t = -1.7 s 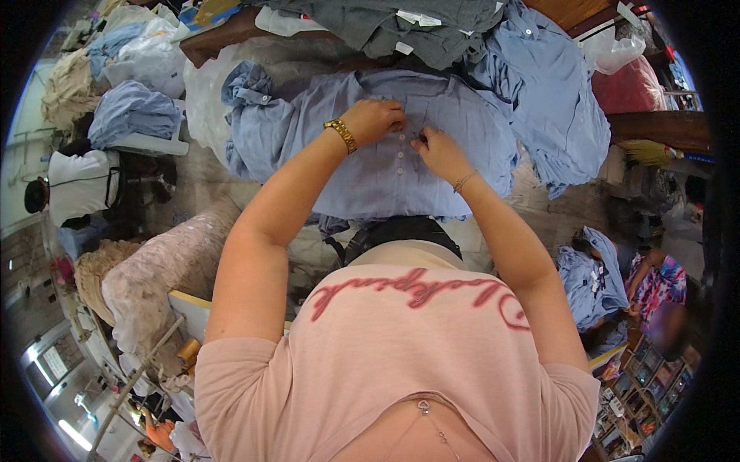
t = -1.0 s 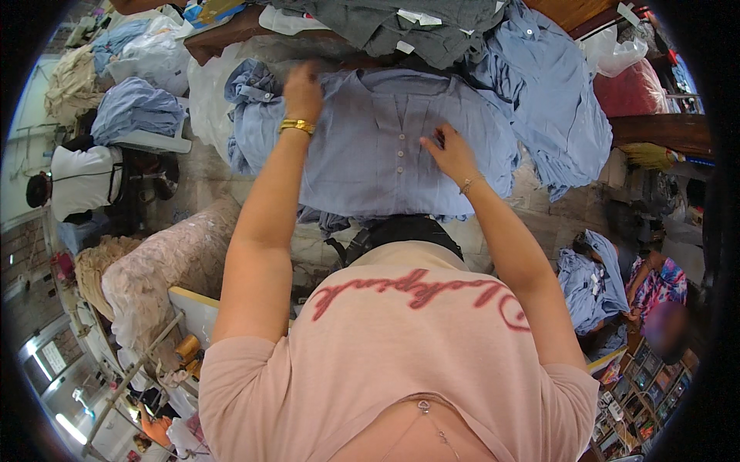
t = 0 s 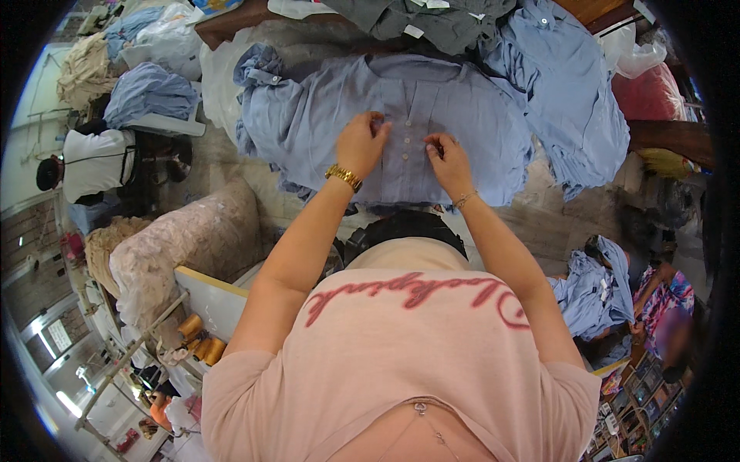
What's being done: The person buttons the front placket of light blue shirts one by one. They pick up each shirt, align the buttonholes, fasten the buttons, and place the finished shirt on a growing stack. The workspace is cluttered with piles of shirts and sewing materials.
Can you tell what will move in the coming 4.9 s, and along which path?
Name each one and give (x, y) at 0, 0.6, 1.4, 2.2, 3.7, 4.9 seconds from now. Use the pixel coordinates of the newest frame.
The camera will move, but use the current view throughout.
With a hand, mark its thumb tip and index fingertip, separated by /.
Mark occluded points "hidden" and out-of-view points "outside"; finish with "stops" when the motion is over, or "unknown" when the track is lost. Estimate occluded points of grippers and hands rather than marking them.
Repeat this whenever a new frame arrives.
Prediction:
small metal thread snips: (438, 148) (443, 151) (424, 139) (418, 143) (449, 145) hidden
left hand: (396, 133)/(381, 121) (403, 129)/(394, 126) (405, 133)/(399, 122) (404, 134)/(399, 122) (396, 131)/(391, 115) (384, 192)/(377, 141)
right hand: (431, 147)/(429, 141) (432, 149)/(430, 144) (416, 140)/(421, 136) (414, 151)/(426, 146) (446, 148)/(443, 141) (429, 83)/(421, 75)

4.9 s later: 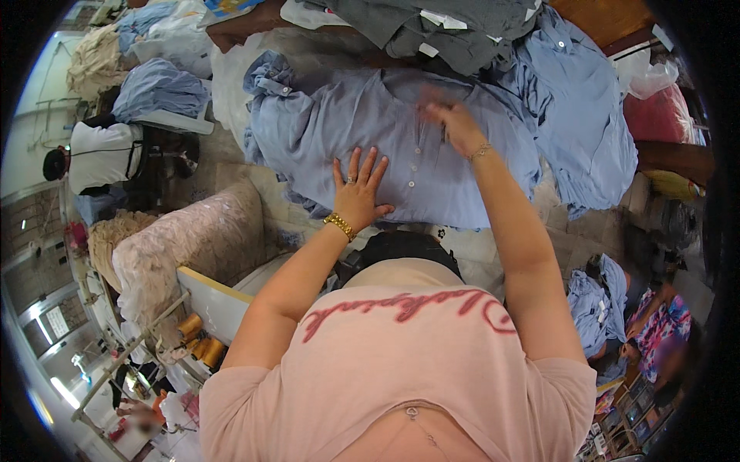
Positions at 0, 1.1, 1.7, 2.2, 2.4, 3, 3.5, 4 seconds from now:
light blue buttoned shirt: (399, 152) (405, 151) (405, 157) (484, 54) (555, 74) (619, 235) (687, 108) (594, 127)
small metal thread snips: hidden (515, 238) (542, 247) (694, 227) hidden (687, 284) hidden hidden
left hand: (389, 209)/(385, 159) (295, 181)/(293, 181) (269, 184)/(275, 186) outside outside (532, 78)/(526, 66) unknown
right hand: (439, 103)/(432, 94) (509, 231)/(512, 229) (539, 233)/(536, 234) (691, 208)/(688, 203) unknown

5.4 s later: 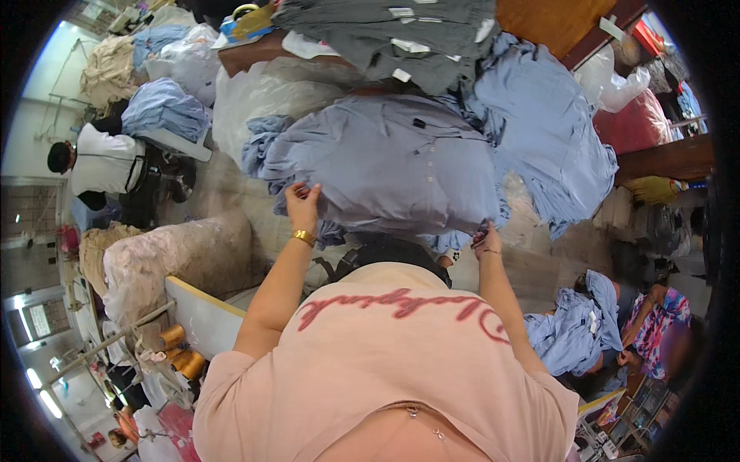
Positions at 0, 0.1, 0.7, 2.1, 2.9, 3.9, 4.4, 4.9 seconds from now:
light blue buttoned shirt: (391, 167) (382, 171) (416, 165) (402, 126) (344, 58) (381, 170) stops
small metal thread snips: (479, 239) (491, 238) (540, 222) hidden (642, 142) (465, 189) (398, 208) (397, 209)
left hand: (316, 184)/(305, 182) (321, 181)/(314, 182) (288, 106)/(292, 103) (154, 41)/(152, 7) (152, 78)/(151, 59) (372, 205)/(385, 199) (382, 197)/(380, 193) (382, 183)/(379, 179)
right hand: (491, 220)/(486, 227) (500, 222)/(496, 231) (528, 215)/(532, 223) (690, 205)/(688, 212) (622, 136)/(624, 122) (462, 224)/(460, 226) (398, 212)/(407, 208) (395, 211)/(404, 208)

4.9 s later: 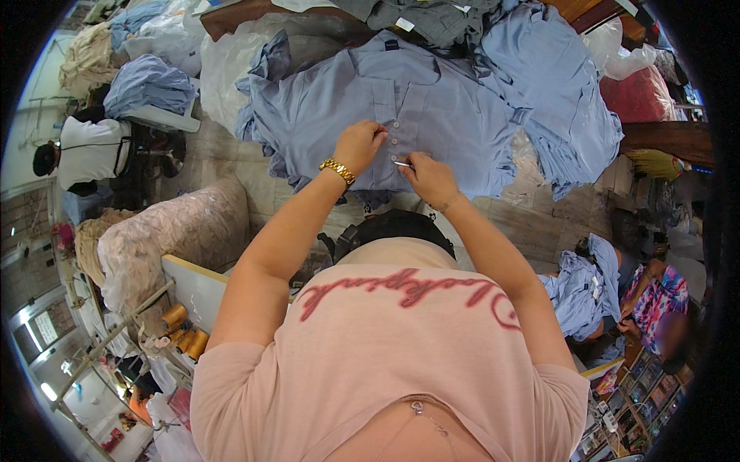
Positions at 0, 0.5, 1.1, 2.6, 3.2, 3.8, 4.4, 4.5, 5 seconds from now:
small metal thread snips: (404, 164) (404, 161) (403, 143) (403, 123) (401, 121) (412, 119) (411, 118) (424, 115) (430, 96)
left hand: (387, 136)/(383, 133) (392, 137)/(384, 137) (394, 132)/(386, 135) (395, 114)/(385, 117) (394, 112)/(386, 117) (392, 109)/(384, 114) (390, 100)/(385, 106) (382, 83)/(381, 90) (360, 71)/(359, 59)
right hand: (402, 167)/(411, 163) (404, 166)/(410, 160) (402, 147)/(413, 144) (403, 126)/(412, 126) (401, 124)/(411, 125) (409, 119)/(419, 121) (408, 119)/(416, 119) (417, 116)/(422, 113) (427, 100)/(423, 87)

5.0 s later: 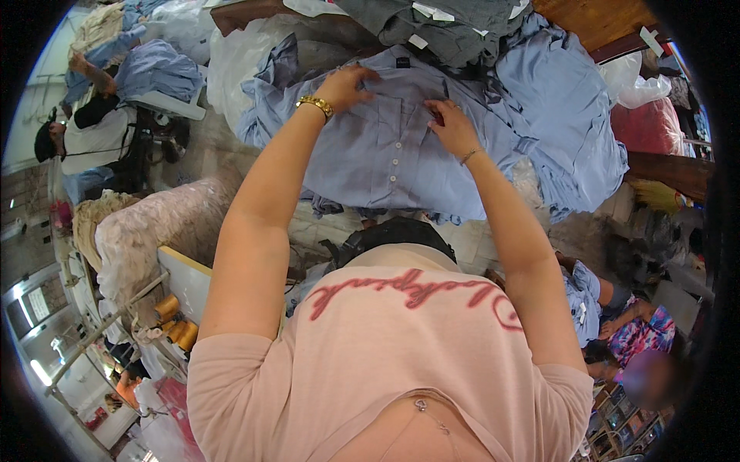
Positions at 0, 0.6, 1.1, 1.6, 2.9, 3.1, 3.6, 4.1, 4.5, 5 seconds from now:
light blue buttoned shirt: (395, 146) (392, 157) (393, 161) (392, 159) (392, 151) (394, 142) (396, 136) stops
small metal thread snips: (436, 117) (439, 177) (434, 178) (431, 167) hidden hidden hidden (424, 128) (445, 112) (421, 109)
left hand: (368, 86)/(367, 72) (351, 186)/(362, 184) (386, 180)/(385, 171) (392, 156)/(391, 153) (335, 79)/(331, 72) (333, 55)/(330, 49) (363, 90)/(371, 79) (411, 99)/(406, 91) (412, 95)/(413, 97) (409, 97)/(412, 103)
right hand: (432, 121)/(430, 106) (438, 180)/(433, 171) (433, 180)/(429, 172) (424, 171)/(425, 162) (443, 106)/(452, 97) (455, 92)/(464, 88) (452, 103)/(449, 94) (423, 127)/(417, 115) (433, 107)/(430, 100) (421, 107)/(422, 97)

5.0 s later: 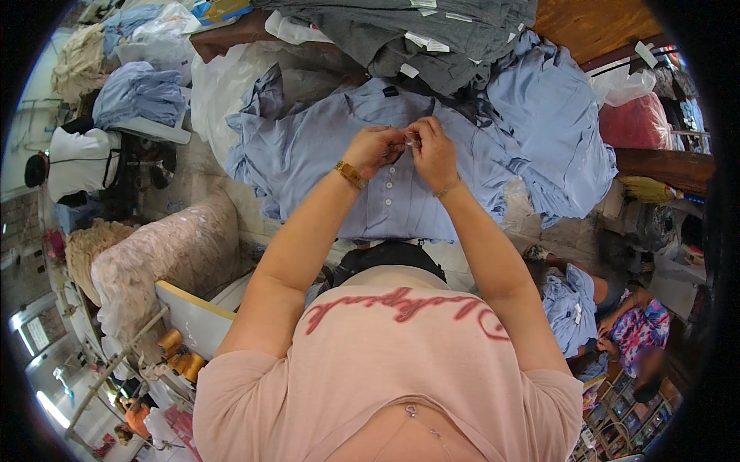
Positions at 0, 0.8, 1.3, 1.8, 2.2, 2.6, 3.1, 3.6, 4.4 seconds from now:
small metal thread snips: (413, 142) (425, 133) (433, 135) (435, 140) (430, 148) (431, 133) (446, 131) (478, 243) (507, 257)
left hand: (401, 130)/(404, 136) (404, 130)/(407, 132) (407, 131)/(408, 131) (409, 132)/(412, 133) (408, 131)/(414, 133) (401, 123)/(406, 124) (336, 170)/(334, 148) (285, 204)/(282, 203) (265, 227)/(265, 233)
right hand: (413, 140)/(414, 130) (414, 132)/(420, 126) (422, 133)/(422, 128) (421, 137)/(422, 135) (420, 142)/(421, 135) (419, 130)/(422, 126) (440, 129)/(443, 122) (487, 227)/(486, 222) (502, 245)/(503, 249)

